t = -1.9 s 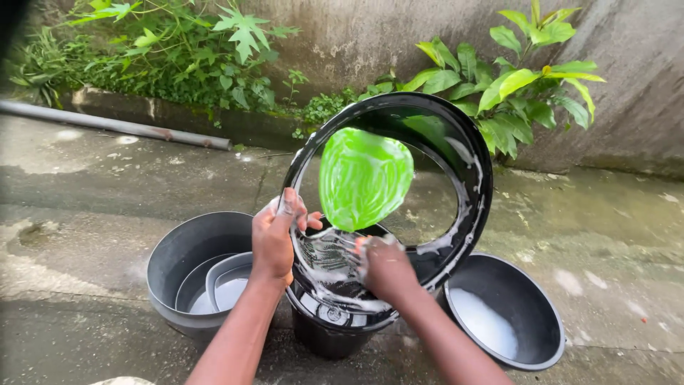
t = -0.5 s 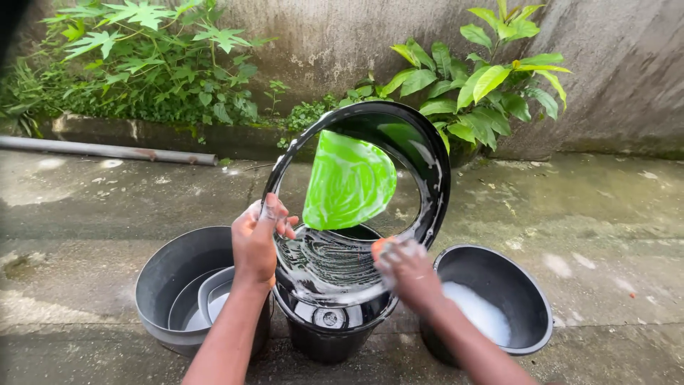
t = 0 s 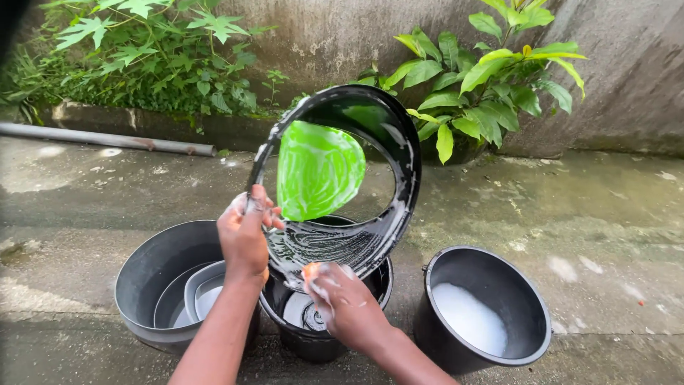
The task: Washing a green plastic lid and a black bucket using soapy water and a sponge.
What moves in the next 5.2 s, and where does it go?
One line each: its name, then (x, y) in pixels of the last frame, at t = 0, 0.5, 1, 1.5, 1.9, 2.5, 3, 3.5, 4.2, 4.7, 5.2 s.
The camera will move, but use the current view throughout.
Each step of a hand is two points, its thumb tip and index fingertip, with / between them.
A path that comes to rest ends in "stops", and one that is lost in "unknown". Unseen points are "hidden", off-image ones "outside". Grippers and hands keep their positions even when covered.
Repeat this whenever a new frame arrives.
black bin lid with green swing flap: (336, 187) (324, 189) (338, 181) (363, 194) (372, 200) (368, 205) (385, 215) (378, 208) (399, 237) (409, 241) (415, 243)
orange sponge: (313, 274) (326, 272) (327, 270) (324, 258) (300, 265) (300, 249) (301, 244) (293, 268) (317, 217) (443, 179) (329, 212)
left hand: (257, 190)/(267, 207) (249, 194)/(260, 209) (248, 191)/(266, 204) (263, 198)/(286, 206) (275, 201)/(294, 210) (288, 206)/(304, 209) (284, 205)/(310, 211) (257, 194)/(291, 199) (304, 213)/(322, 220) (311, 210)/(333, 221) (302, 231)/(314, 245)
right hand: (311, 296)/(306, 279) (331, 291)/(321, 280) (327, 281)/(331, 279) (331, 270)/(327, 258) (296, 268)/(287, 243) (300, 235)/(292, 209) (299, 276)/(293, 247) (304, 301)/(280, 267) (320, 230)/(311, 202) (441, 165)/(458, 155) (333, 211)/(332, 189)

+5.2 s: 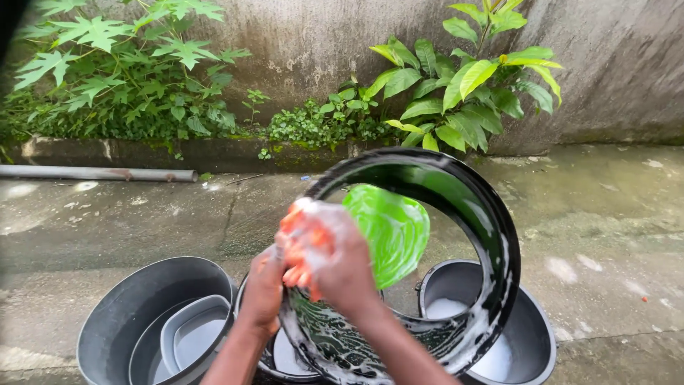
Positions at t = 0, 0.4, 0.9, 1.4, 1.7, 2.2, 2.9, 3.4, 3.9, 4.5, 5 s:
black bin lid with green swing flap: (402, 265) (409, 257) (418, 264) (361, 229) (372, 232) (357, 234) (317, 206) (334, 180) (309, 182) (289, 176) (304, 192)
orange sponge: (301, 244) (319, 215) (332, 217) (315, 288) (281, 267) (271, 297) (305, 291) (314, 281) (330, 282) (339, 267) (296, 287)
left hand: (278, 261)/(292, 275) (287, 242)/(317, 238) (294, 244)/(324, 251) (223, 231)/(263, 220) (255, 235)/(284, 230) (249, 232)/(273, 224) (243, 249)/(237, 226) (290, 273)/(278, 245) (248, 274)/(260, 250) (245, 283)/(252, 253) (276, 264)/(272, 252)
right hand: (305, 242)/(303, 218) (323, 235)/(321, 201) (335, 234)/(328, 214) (327, 296)/(313, 292) (277, 279)/(273, 254) (273, 304)/(273, 275) (322, 321)/(306, 304) (334, 302)/(316, 283) (333, 294)/(327, 286) (330, 287)/(331, 275) (317, 309)/(294, 285)

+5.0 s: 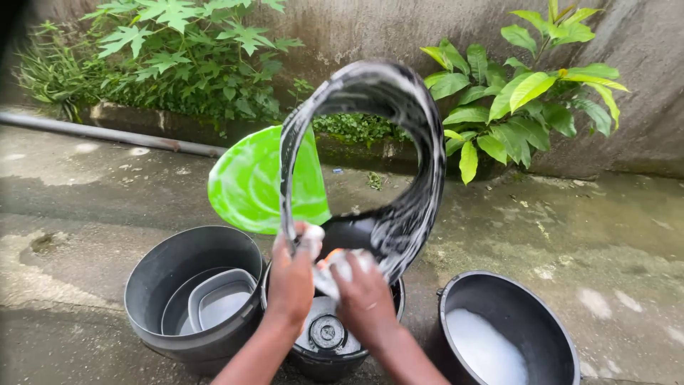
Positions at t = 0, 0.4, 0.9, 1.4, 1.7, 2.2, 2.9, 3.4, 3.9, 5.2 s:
black bin lid with green swing flap: (353, 176) (349, 202) (397, 221) (413, 222) (397, 201) (408, 225) (411, 247) (419, 231) (404, 225) (357, 207)
orange sponge: (331, 265) (360, 259) (360, 257) (345, 263) (348, 247) (323, 261) (366, 206) (322, 239) (314, 242) (379, 276)
left hand: (319, 238)/(316, 227) (267, 214)/(277, 210) (304, 233)/(316, 236) (309, 228)/(328, 233) (280, 216)/(305, 217) (303, 217)/(326, 215) (323, 234)/(337, 217) (298, 221)/(337, 212) (296, 206)/(326, 203) (272, 204)/(288, 203)
right hand: (348, 289)/(330, 263) (371, 277)/(350, 262) (373, 271)/(364, 251) (354, 268)/(349, 255) (354, 260)/(348, 246) (324, 252)/(323, 233) (386, 192)/(378, 180) (322, 239)/(322, 219) (310, 250)/(306, 240) (381, 265)/(386, 259)

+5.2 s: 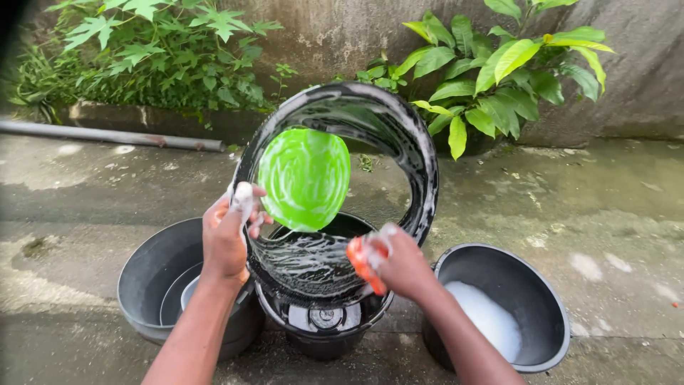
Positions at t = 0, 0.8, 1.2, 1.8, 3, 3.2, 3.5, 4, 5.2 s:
black bin lid with green swing flap: (336, 195) (361, 204) (360, 195) (381, 213) (351, 209) (338, 201) (332, 191) stops
orange sponge: (366, 262) (309, 252) (285, 254) (348, 242) (346, 255) (390, 233) (323, 268) (360, 253) (376, 253)
left hand: (249, 198)/(266, 197) (260, 204)/(282, 200) (258, 203)/(279, 196) (290, 211)/(307, 206) (272, 204)/(286, 202) (267, 204)/(276, 201) (268, 201)/(273, 188) (254, 198)/(269, 195) (247, 191)/(267, 191)
right hand: (367, 250)/(371, 245) (309, 265)/(299, 247) (283, 276)/(271, 245) (355, 264)/(339, 246) (350, 269)/(352, 264) (393, 247)/(392, 243) (325, 277)/(323, 269) (364, 255)/(361, 251) (370, 269)/(370, 262)

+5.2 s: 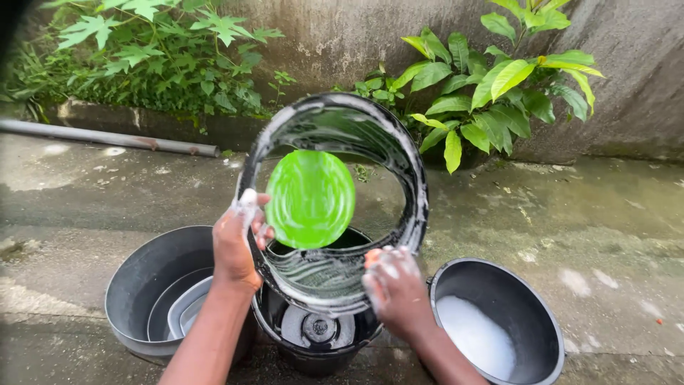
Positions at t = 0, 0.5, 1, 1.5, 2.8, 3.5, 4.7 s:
black bin lid with green swing flap: (332, 203) (331, 207) (343, 229) (359, 268) (339, 279) (348, 295) (339, 247)
orange sponge: (374, 263) (377, 265) (459, 190) (343, 230) (409, 210) (313, 240) (437, 191)
left hand: (247, 199)/(266, 199) (243, 204)/(262, 199) (248, 218)/(269, 208) (313, 254)/(321, 234) (289, 226)/(289, 219) (292, 243)/(298, 224) (266, 222)/(252, 208)
right hand: (367, 279)/(367, 272) (368, 271)/(373, 264) (449, 196)/(459, 174) (357, 234)/(332, 212) (416, 220)/(408, 197) (325, 241)/(311, 215) (436, 199)/(431, 178)

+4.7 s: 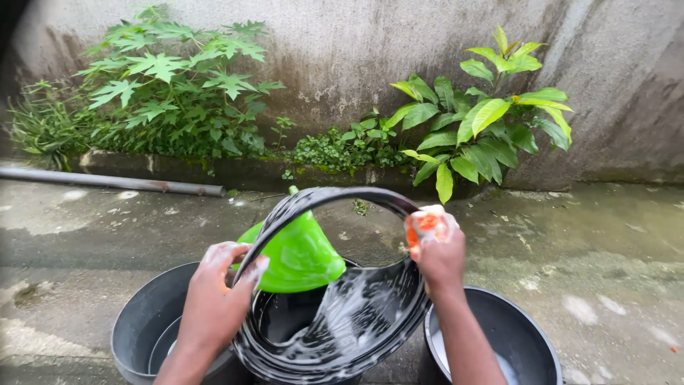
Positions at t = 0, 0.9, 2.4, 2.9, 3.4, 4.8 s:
black bin lid with green swing flap: (331, 283) (338, 298) (355, 276) (346, 254) (348, 249) (371, 258)
orange sponge: (425, 227) (419, 237) (318, 309) (261, 315) (306, 343) (251, 263)
left hand: (261, 261)/(248, 247) (290, 279)/(285, 252) (265, 263)/(273, 246) (254, 258)/(264, 257) (234, 243)/(256, 249) (249, 249)/(274, 234)
right hand: (425, 234)/(419, 214) (416, 233)/(413, 222) (313, 311)/(314, 293) (260, 317)/(260, 287) (303, 338)/(308, 321) (257, 261)/(246, 244)

